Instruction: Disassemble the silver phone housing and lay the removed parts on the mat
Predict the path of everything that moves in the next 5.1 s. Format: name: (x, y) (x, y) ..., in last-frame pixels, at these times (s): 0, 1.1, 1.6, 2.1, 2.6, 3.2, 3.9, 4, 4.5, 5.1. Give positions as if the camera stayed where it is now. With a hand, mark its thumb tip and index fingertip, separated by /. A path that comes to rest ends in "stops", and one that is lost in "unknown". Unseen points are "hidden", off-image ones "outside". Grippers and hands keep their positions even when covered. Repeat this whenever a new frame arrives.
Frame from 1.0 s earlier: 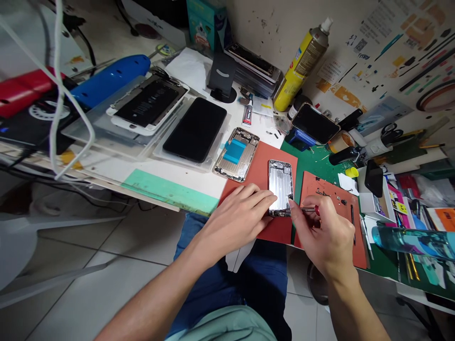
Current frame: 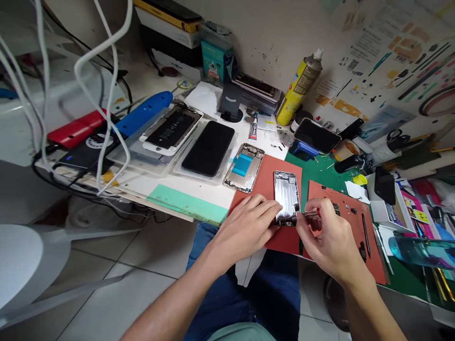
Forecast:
red-capped precision screwdriver: (309, 215) (309, 214) (310, 215) (311, 219) (319, 223) (319, 223) (311, 221) (312, 220) (316, 222) (427, 325)
left hand: (273, 224)/(283, 211) (270, 223)/(284, 211) (271, 224)/(284, 211) (273, 225)/(283, 209) (273, 217)/(282, 210) (273, 217)/(281, 211) (274, 217)/(282, 211) (273, 217)/(282, 211) (277, 221)/(277, 220) (284, 224)/(292, 224)
right hand: (300, 215)/(305, 215) (300, 214)/(305, 214) (302, 216)/(307, 216) (304, 219)/(309, 218) (309, 220)/(321, 222) (308, 220)/(320, 222) (302, 222)/(305, 217) (303, 219)/(308, 217) (310, 216)/(324, 218) (424, 313)/outside

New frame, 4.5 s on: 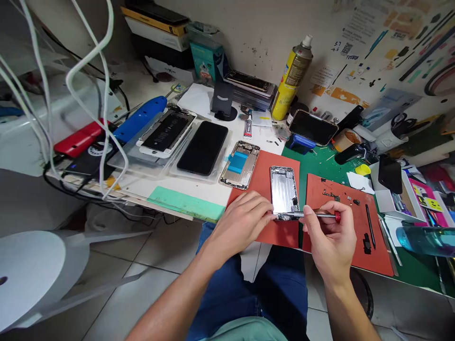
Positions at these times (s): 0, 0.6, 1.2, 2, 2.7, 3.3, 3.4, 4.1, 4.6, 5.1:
red-capped precision screwdriver: (313, 215) (436, 317) (426, 331) (426, 314) (316, 214) (309, 214) (308, 215) (294, 214) (296, 213) (296, 211)
left hand: (273, 216)/(274, 215) (280, 219)/(288, 218) (334, 226)/(334, 229) (283, 222)/(292, 199) (276, 221)/(285, 198) stops
right hand: (305, 209)/(321, 210) (432, 305)/outside (421, 319)/(442, 335) (414, 298)/(436, 313) (303, 213)/(311, 210) (298, 212)/(308, 209) (297, 212)/(305, 210) (286, 213)/(292, 218) (289, 214)/(293, 215) (288, 213)/(292, 213)

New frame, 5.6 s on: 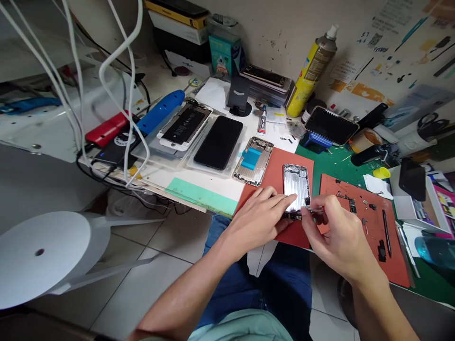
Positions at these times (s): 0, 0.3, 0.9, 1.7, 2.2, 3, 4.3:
red-capped precision screwdriver: (311, 211) (313, 209) (315, 208) (314, 211) (330, 212) (382, 313) (434, 336)
left hand: (289, 218)/(299, 198) (289, 218)/(298, 198) (289, 218)/(298, 197) (289, 218)/(299, 198) (291, 219)/(296, 204) (316, 226)/(330, 227) (353, 230)/(336, 238)
right hand: (304, 212)/(308, 212) (305, 210)/(310, 210) (307, 209)/(312, 211) (305, 212)/(313, 210) (322, 210)/(335, 210) (348, 301)/(359, 310) (391, 319)/(393, 326)

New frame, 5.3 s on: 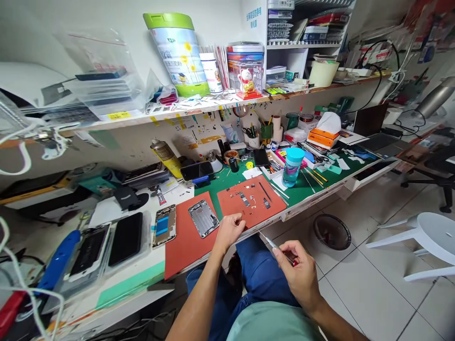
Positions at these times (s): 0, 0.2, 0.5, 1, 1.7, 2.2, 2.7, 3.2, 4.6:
silver phone housing: (203, 219) (203, 219) (203, 219) (203, 219) (203, 219) (203, 219) (203, 219) (203, 219) (185, 226)
red-capped precision screwdriver: (277, 249) (284, 221) (287, 196) (284, 191) stops
thin metal pry tool: (309, 182) (309, 182) (309, 182) (309, 182) (309, 182) (306, 181) (297, 193) (218, 209) (195, 203)
left hand: (248, 220)/(243, 214) (248, 222)/(243, 220) (242, 224)/(241, 231) (241, 222)/(240, 229) (243, 219)/(239, 229) (242, 220)/(239, 230) (239, 224)/(233, 238) (184, 246)/(187, 239) (206, 236)/(169, 229)
right hand: (276, 250)/(279, 255) (287, 226)/(284, 220) (294, 200)/(291, 200) (281, 191)/(284, 186) (306, 191)/(311, 187) (303, 182)/(310, 179) (297, 200)/(298, 212) (221, 216)/(222, 221) (190, 214)/(200, 223)

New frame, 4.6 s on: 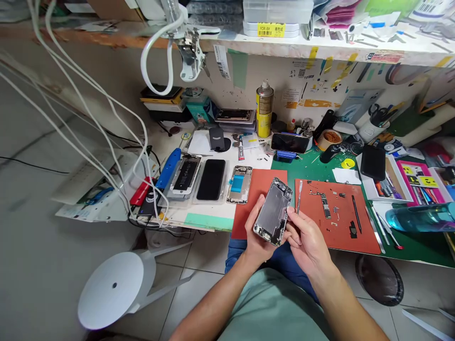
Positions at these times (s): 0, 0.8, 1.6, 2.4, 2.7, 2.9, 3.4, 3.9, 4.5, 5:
silver phone housing: (273, 211) (268, 235) (277, 251) (281, 259) (281, 261) (281, 262) (281, 263) (282, 262) (283, 254) (282, 250)
thin metal pry tool: (299, 198) (293, 256) (287, 247) (294, 250) (296, 251) (296, 253) (294, 255) (293, 255) (288, 261) (280, 260)
left hand: (289, 236)/(259, 206) (251, 210)/(264, 197) (264, 221)/(278, 211) (272, 224)/(287, 217) (273, 226)/(289, 220) (273, 226)/(289, 222) (271, 227)/(288, 222) (270, 228)/(288, 223) (261, 225)/(278, 223) (257, 224)/(273, 222)
right hand: (288, 207)/(287, 217) (300, 267)/(293, 260) (303, 260)/(298, 260) (310, 260)/(303, 255) (312, 260)/(304, 256) (310, 261)/(302, 256) (308, 266)/(301, 263) (307, 266)/(298, 254) (299, 278)/(297, 274) (290, 279)/(283, 269)

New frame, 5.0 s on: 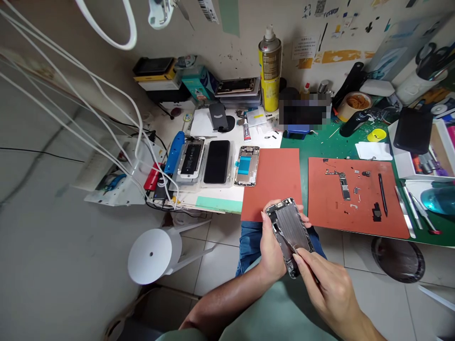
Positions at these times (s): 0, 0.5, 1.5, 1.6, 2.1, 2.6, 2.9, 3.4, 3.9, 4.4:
thin metal pry tool: (290, 245) (290, 242) (288, 241) (287, 240) (287, 237) stops
right hand: (301, 262)/(293, 253) (301, 260)/(294, 250) (298, 255)/(290, 250) (298, 254)/(291, 248) (296, 250)/(289, 248) (297, 248)/(291, 245) (297, 248)/(291, 242) (296, 247)/(290, 241) (292, 245)/(288, 239) (292, 246)/(286, 242)

